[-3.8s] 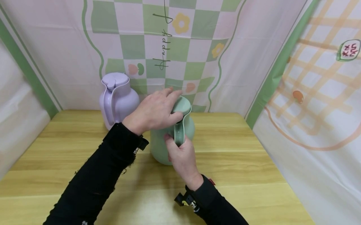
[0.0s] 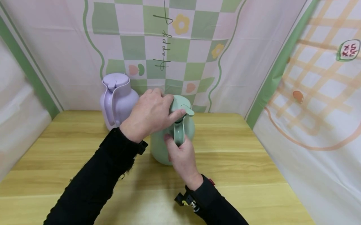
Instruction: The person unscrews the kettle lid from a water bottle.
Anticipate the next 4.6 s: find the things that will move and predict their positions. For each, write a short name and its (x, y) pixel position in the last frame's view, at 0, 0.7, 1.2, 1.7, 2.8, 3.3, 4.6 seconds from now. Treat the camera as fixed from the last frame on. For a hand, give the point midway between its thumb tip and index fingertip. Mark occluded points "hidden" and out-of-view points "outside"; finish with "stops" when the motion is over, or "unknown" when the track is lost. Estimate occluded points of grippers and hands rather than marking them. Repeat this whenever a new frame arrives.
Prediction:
left hand: (182, 111) (180, 113) (192, 101) (191, 104) (192, 105) (192, 105) (185, 109)

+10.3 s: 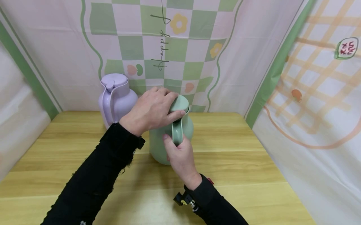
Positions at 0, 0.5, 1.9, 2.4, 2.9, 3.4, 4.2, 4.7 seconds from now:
green kettle lid: (178, 103) (178, 103) (178, 103) (179, 104) (178, 103) (179, 103) (176, 97) (169, 90)
left hand: (187, 105) (184, 107) (184, 108) (187, 102) (187, 104) (187, 104) (185, 94) (174, 82)

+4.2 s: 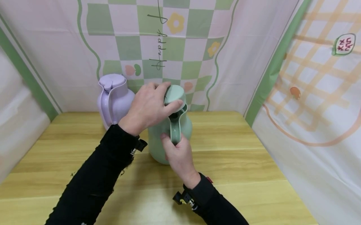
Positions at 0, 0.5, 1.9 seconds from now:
green kettle lid: (174, 96) (166, 90) (152, 107)
green kettle body: (170, 136) (169, 135) (183, 120)
left hand: (182, 93) (171, 82) (153, 104)
right hand: (174, 141) (174, 140) (197, 120)

